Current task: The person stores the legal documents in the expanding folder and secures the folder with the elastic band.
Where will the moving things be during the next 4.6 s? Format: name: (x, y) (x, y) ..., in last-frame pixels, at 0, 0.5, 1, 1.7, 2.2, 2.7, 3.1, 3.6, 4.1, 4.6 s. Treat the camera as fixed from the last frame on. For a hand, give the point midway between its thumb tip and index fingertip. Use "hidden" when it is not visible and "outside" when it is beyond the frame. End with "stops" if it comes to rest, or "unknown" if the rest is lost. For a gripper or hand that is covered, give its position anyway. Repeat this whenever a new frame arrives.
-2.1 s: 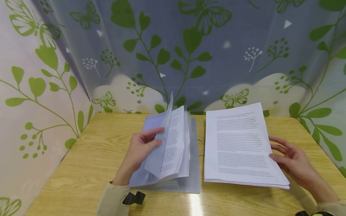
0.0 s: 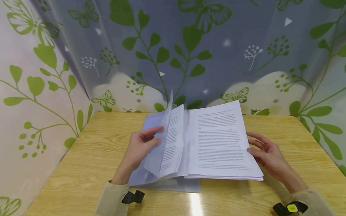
stack of printed white documents: (220, 142) (216, 141) (210, 140) (208, 141) (205, 141) (204, 141) (202, 141) stops
right hand: (243, 140) (238, 138) (233, 138) (229, 139) (225, 138) (222, 138) (219, 138) (216, 138) (213, 138) (211, 138)

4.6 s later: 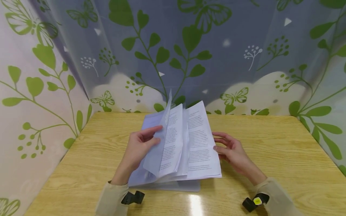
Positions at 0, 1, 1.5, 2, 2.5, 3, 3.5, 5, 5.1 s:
stack of printed white documents: (200, 142) (197, 143) (195, 144) (194, 144) (192, 146) (191, 146) (190, 146) hidden hidden
right hand: (210, 138) (205, 138) (202, 139) (200, 139) (197, 139) (195, 139) (194, 139) (199, 142) (201, 141)

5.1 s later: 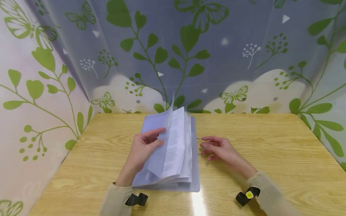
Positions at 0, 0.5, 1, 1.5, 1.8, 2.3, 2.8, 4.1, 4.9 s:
left hand: (165, 134) (172, 137) (177, 142) (181, 146) (185, 150) (188, 152) (185, 155) (169, 159) (169, 160)
right hand: (201, 141) (211, 138) (211, 140) (208, 143) (209, 145) (209, 145) (209, 145) (201, 144) (191, 144)

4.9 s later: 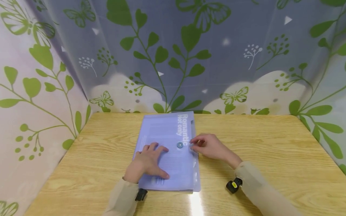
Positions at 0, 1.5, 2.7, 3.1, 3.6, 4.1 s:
right hand: (191, 144) (183, 144) (180, 144) stops

